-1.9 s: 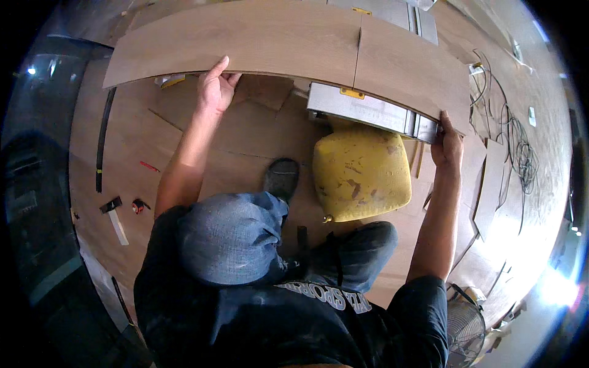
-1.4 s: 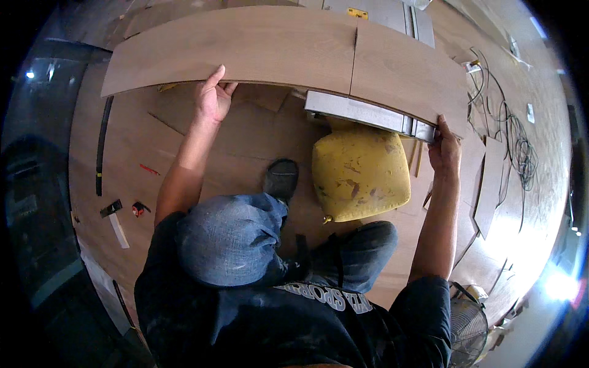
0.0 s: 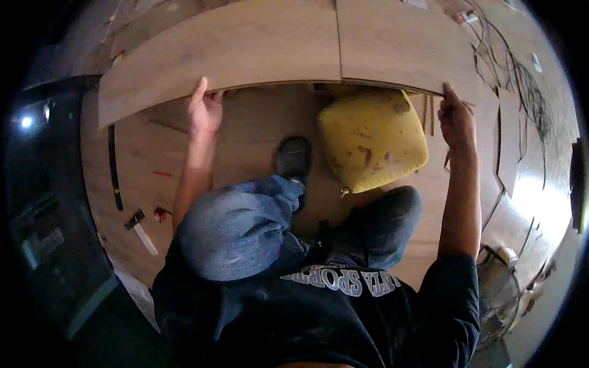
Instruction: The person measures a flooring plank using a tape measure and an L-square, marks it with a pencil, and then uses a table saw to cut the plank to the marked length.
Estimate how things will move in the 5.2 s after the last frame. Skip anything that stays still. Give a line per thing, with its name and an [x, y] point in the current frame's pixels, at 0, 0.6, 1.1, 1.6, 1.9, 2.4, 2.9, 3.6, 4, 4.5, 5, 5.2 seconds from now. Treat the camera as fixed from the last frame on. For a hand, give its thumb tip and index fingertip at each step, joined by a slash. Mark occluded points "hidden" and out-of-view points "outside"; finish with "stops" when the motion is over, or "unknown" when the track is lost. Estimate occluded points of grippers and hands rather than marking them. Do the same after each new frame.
wood-look flooring plank: [235, 46] [164, 67] [171, 69] [143, 97] [112, 124] [125, 199] outside outside [141, 315] [129, 329] [151, 304] [160, 285]
short plank offcut: [405, 48] [462, 111] [466, 126] [469, 142] [469, 142] [469, 142] hidden hidden hidden hidden hidden hidden
red carpenter pencil: hidden [462, 215] [462, 215] [462, 215] [462, 215] [450, 215] hidden [118, 259] [159, 230] [141, 247] [133, 255] [147, 238]
metal L-square: hidden hidden hidden hidden hidden hidden [232, 311] [232, 311] [232, 311] [232, 311] [211, 315] [223, 293]
left hand: [202, 81]/[198, 72] [138, 112]/[144, 102] [147, 105]/[143, 96] [121, 145]/[124, 127] [109, 163]/[99, 151] [117, 233]/[109, 227] [129, 306]/[113, 295] outside [210, 331]/[207, 333] [187, 348]/[187, 351] [208, 317]/[208, 319] [226, 296]/[226, 297]
right hand: [447, 87]/[445, 93] [497, 96]/[495, 94] outside [473, 107]/[473, 104] [465, 225]/[473, 224] [443, 204]/[454, 201] unknown

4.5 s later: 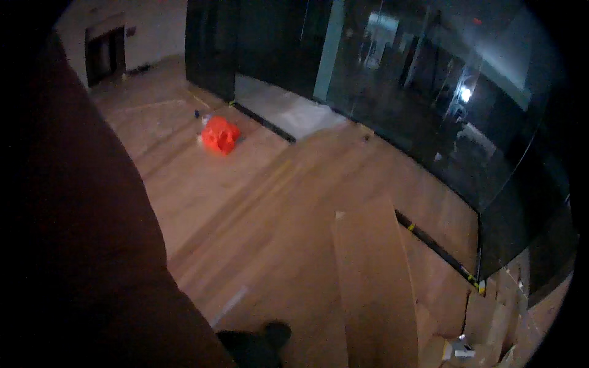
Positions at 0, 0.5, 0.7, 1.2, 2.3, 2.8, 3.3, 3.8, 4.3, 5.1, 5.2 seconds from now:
wood-look flooring plank: [377, 294] [330, 253] [319, 253] [313, 243] stops
red carpenter pencil: [383, 346] [374, 276] [359, 271] [368, 269] hidden hidden hidden hidden hidden hidden hidden
metal L-square: [230, 305] [236, 282] [239, 283] [199, 241] stops
left hand: [220, 214]/[213, 194] [240, 285]/[231, 266] [236, 288]/[231, 278] [234, 245]/[232, 232] outside [133, 127]/[137, 129] [93, 140]/[93, 146] [116, 61]/[116, 67] [132, 59]/[133, 62] [184, 66]/[183, 70] [183, 67]/[183, 71]
right hand: [396, 319]/[398, 320] [362, 283]/[366, 287] [352, 273]/[356, 277] [356, 281]/[357, 278] [388, 220]/[393, 225] [312, 78]/[319, 88] [240, 49]/[244, 53] [220, 47]/[224, 45] [206, 37]/[207, 39] [212, 87]/[213, 91] [209, 87]/[211, 90]

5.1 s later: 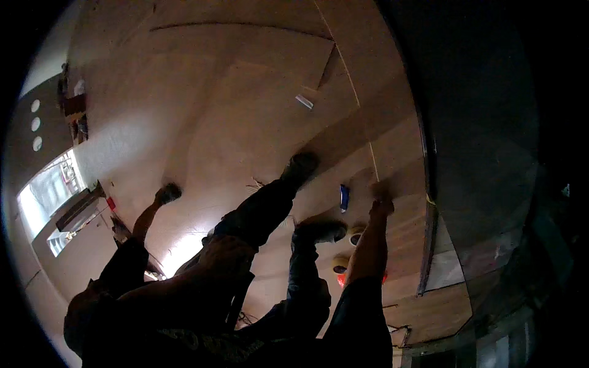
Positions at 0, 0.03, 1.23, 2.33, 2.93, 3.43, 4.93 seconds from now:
long wood-look flooring plank: [379, 92] [379, 90] hidden outside outside outside outside
left hand: [315, 156]/[314, 150] [314, 155]/[313, 149] [259, 231]/[272, 216] outside outside outside outside
right hand: [382, 196]/[382, 194] [377, 191]/[378, 189] outside outside outside outside outside

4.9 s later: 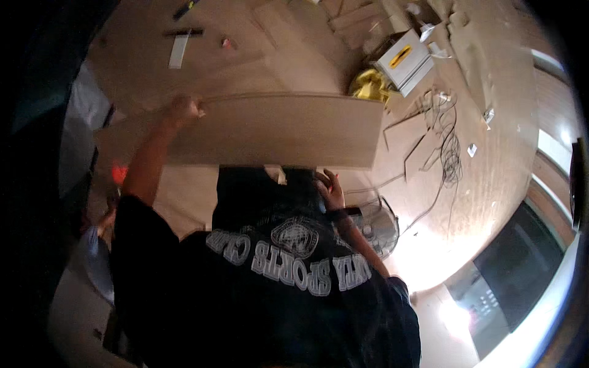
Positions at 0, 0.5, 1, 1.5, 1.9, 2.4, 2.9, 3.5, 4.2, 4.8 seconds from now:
long wood-look flooring plank: [258, 131] [336, 100] [344, 61] [358, 48] [339, 17] [335, 36] [338, 21] [368, 13] stops
red carpenter pencil: hidden hidden hidden hidden [422, 99] [430, 84] [437, 70] [400, 40] stops
left hand: [212, 108]/[201, 105] [321, 66]/[301, 64] [266, 38]/[274, 42] [321, 12]/[322, 10] outside outside outside outside stops
right hand: [318, 182]/[319, 172] [383, 132]/[367, 127] [384, 95]/[379, 86] [366, 76]/[357, 69] [415, 96]/[415, 94] [425, 53]/[425, 54] [431, 63]/[436, 62] [390, 41]/[393, 37] stops

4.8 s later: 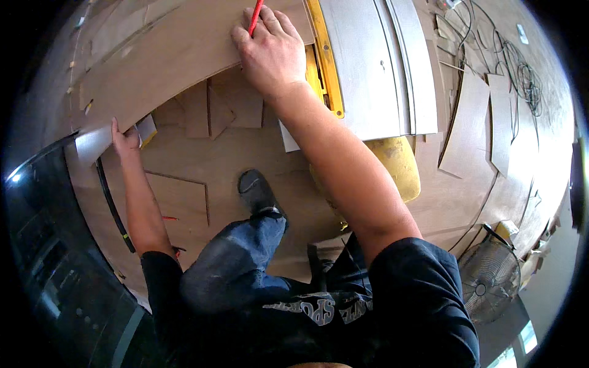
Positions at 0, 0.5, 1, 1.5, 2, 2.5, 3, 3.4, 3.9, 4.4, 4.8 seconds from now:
long wood-look flooring plank: [170, 55] [174, 59] [178, 65] [183, 73] [187, 81] [186, 90] [194, 103] [195, 118] [198, 126] [213, 147] [224, 173]
red carpenter pencil: [256, 16] [257, 20] [261, 26] [266, 33] [272, 42] [275, 57] [279, 79] [279, 94] [276, 115] outside hidden
left hand: [113, 118]/[117, 113] [113, 120]/[117, 115] [115, 123]/[119, 117] [117, 130]/[122, 125] [120, 134]/[124, 128] [120, 143]/[124, 136] [123, 151]/[128, 143] [125, 157]/[130, 150] [127, 165]/[133, 157] [123, 191]/[129, 180] [130, 229]/[134, 220]
right hand: [244, 43]/[244, 33] [247, 47]/[247, 35] [246, 54]/[245, 43] [251, 67]/[247, 51] [254, 79]/[250, 61] [258, 92]/[253, 75] [264, 110]/[256, 92] [267, 124]/[254, 105] [266, 144]/[254, 123] outside outside

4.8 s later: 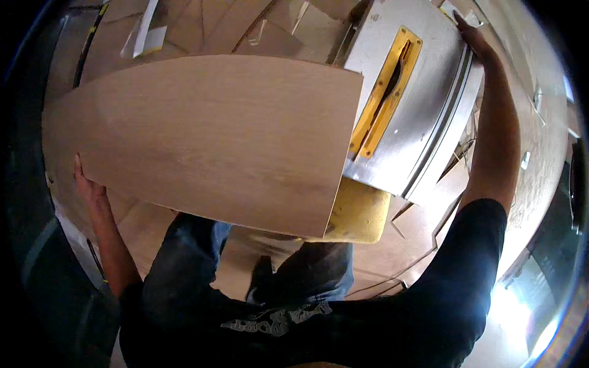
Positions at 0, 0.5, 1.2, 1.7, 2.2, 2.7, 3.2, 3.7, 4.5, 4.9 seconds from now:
long wood-look flooring plank: [202, 138] [190, 342] [133, 321] [117, 313] [159, 246] [140, 253] [154, 273] stops
red carpenter pencil: hidden hidden hidden [200, 278] [116, 367] [41, 287] [85, 304] [127, 294] hidden hidden
metal L-square: hidden [200, 297] [200, 297] [200, 297] [200, 297] [200, 297] [192, 299] [196, 307] [186, 315] [186, 315]
red tape measure: [115, 189] [115, 189] [115, 189] [115, 189] [115, 189] [115, 189] [115, 189] [115, 189] [113, 195] [155, 267]
left hand: [78, 156]/[86, 145] [128, 292]/[115, 274] unknown
right hand: [460, 20]/[456, 18] [423, 252]/[433, 218] [245, 307]/[237, 283] [194, 286]/[194, 268] [97, 324]/[86, 308] [70, 270]/[64, 253] [94, 315]/[84, 297] [123, 293]/[123, 285] [111, 206]/[112, 199] [158, 278]/[151, 273]

